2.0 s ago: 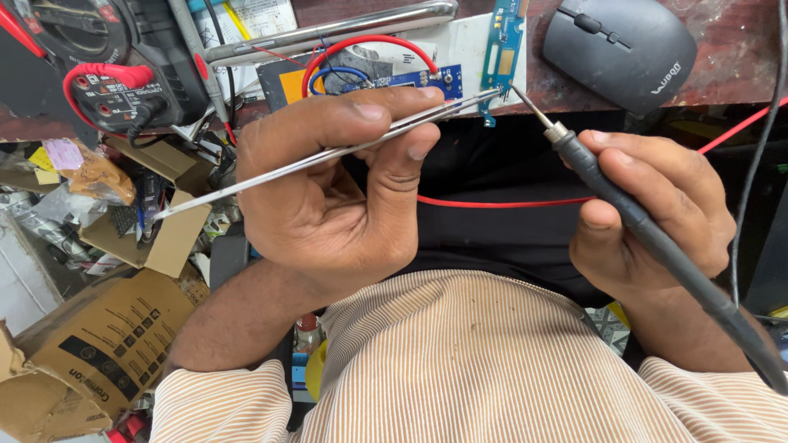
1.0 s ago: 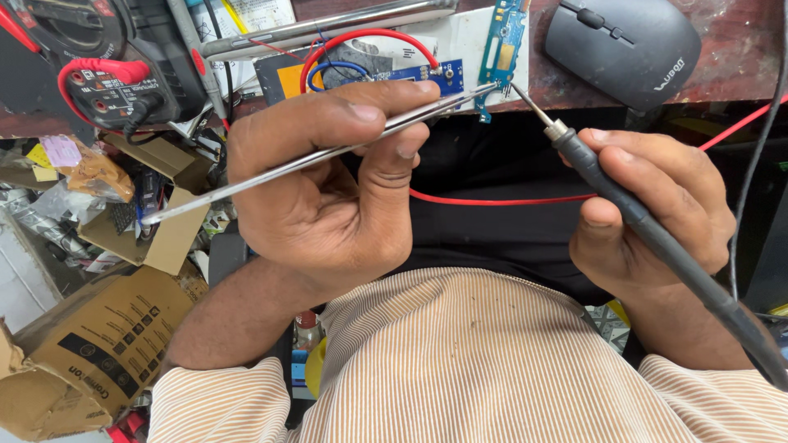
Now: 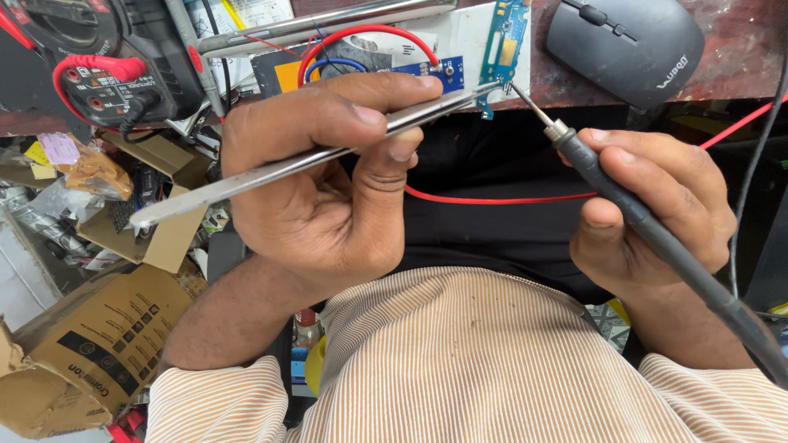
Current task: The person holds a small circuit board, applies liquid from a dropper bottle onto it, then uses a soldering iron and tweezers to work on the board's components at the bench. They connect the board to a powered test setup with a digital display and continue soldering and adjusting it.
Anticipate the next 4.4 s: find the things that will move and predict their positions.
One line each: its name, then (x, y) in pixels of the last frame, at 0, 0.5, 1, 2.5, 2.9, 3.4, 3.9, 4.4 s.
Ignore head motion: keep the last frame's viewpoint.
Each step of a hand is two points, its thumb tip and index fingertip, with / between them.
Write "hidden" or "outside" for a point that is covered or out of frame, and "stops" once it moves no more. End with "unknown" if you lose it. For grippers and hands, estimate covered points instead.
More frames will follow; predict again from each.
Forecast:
metal tweezers: (316, 154) (314, 151) (323, 161) (330, 169) (320, 168) (316, 171) (218, 179) (262, 205)
black soldering iron: (646, 226) (645, 226) (652, 225) (681, 176) (687, 184) (687, 186) (680, 210) (662, 235)
left hand: (404, 129)/(351, 111) (405, 122)/(349, 103) (411, 135)/(361, 116) (418, 141)/(381, 123) (414, 141)/(361, 121) (408, 143)/(356, 121) (346, 141)/(261, 128) (350, 130)/(300, 142)
right hand: (579, 201)/(615, 149) (577, 202)/(614, 149) (587, 205)/(628, 149) (649, 191)/(663, 128) (650, 197)/(658, 136) (653, 205)/(662, 137) (639, 237)/(661, 165) (619, 252)/(657, 178)

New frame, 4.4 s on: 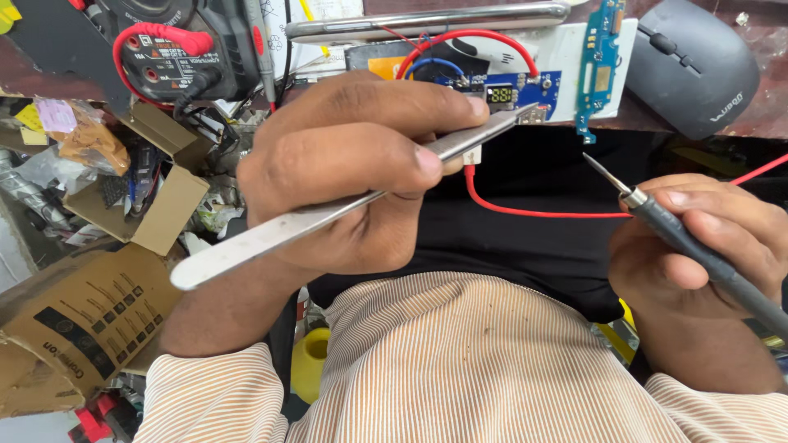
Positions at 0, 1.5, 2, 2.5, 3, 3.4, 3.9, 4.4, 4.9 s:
black soldering iron: (714, 265) (773, 211) (676, 263) (669, 265) (659, 269) (646, 268) (682, 264) (669, 268) (670, 265)
right hand: (669, 277)/(711, 209) (749, 267)/(784, 204) (640, 212)/(687, 191) (614, 203)/(665, 181) (603, 202)/(648, 177) (594, 203)/(692, 227) (645, 194)/(704, 201) (629, 184)/(697, 198) (610, 203)/(696, 229)

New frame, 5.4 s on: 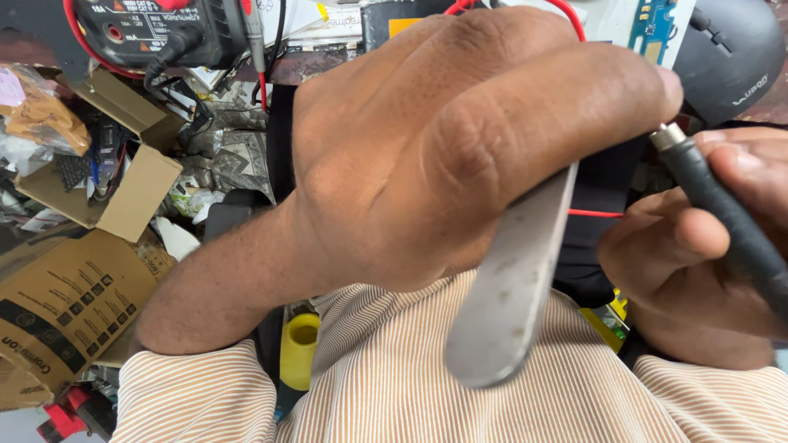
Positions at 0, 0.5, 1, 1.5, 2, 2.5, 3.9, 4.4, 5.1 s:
black soldering iron: (745, 234) (769, 199) (743, 232) (721, 243) (710, 248) (700, 252) (680, 259) stops
right hand: (657, 191)/(757, 189) (669, 177)/(768, 148) (652, 194)/(720, 143) (686, 213)/(727, 146) unknown

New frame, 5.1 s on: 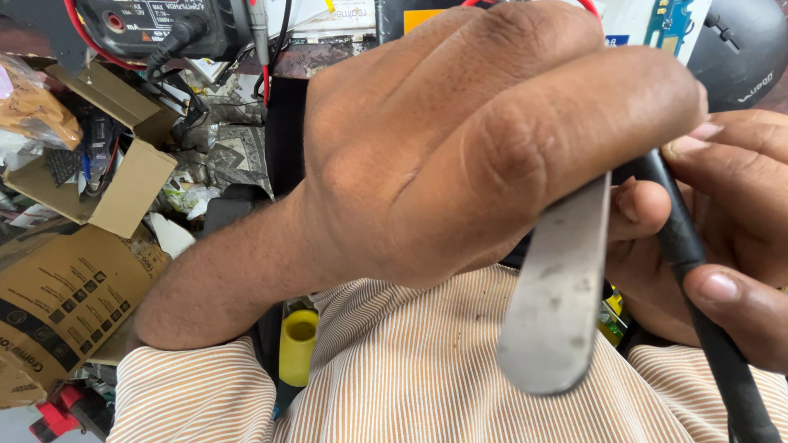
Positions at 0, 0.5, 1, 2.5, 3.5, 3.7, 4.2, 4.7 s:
metal tweezers: hidden hidden hidden hidden hidden (446, 135) outside outside
black soldering iron: (686, 256) (693, 266) (700, 275) (740, 266) outside outside (689, 372) (580, 437)

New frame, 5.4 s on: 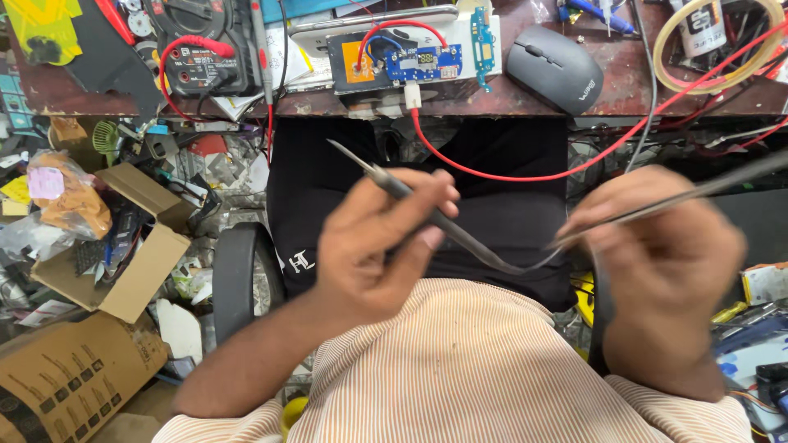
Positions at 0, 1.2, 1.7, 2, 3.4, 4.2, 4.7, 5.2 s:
metal tweezers: (683, 197) (602, 38) (570, 54) (564, 59) hidden hidden hidden hidden
black soldering iron: (425, 210) (298, 111) (331, 83) (335, 76) (360, 86) (364, 93) stops
left hand: (432, 232)/(445, 188) (340, 136)/(324, 71) (392, 125)/(347, 51) (404, 118)/(351, 33) (432, 112)/(375, 38) (441, 116)/(385, 41) stops
right hand: (584, 222)/(592, 217) (592, 65)/(612, 39) (566, 54)/(587, 35) (562, 52)/(580, 35) unknown

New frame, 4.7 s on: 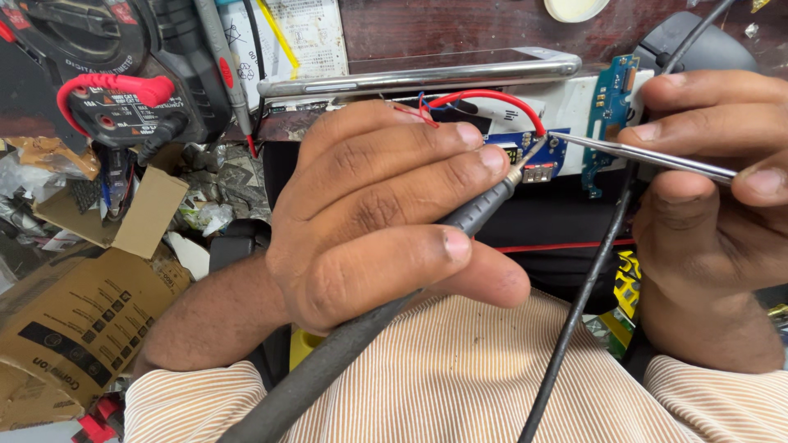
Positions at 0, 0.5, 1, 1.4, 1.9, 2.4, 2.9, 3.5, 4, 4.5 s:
black soldering iron: (404, 289) (402, 288) (402, 288) (399, 289) (389, 289) (388, 290) (392, 287) (390, 289) (430, 375) outside
left hand: (523, 304)/(444, 232) (514, 295)/(444, 233) (513, 293)/(443, 230) (526, 300)/(444, 227) (505, 306)/(432, 233) (500, 309)/(425, 236) (504, 311)/(431, 233) (507, 313)/(433, 237) (485, 423)/(437, 422) outside

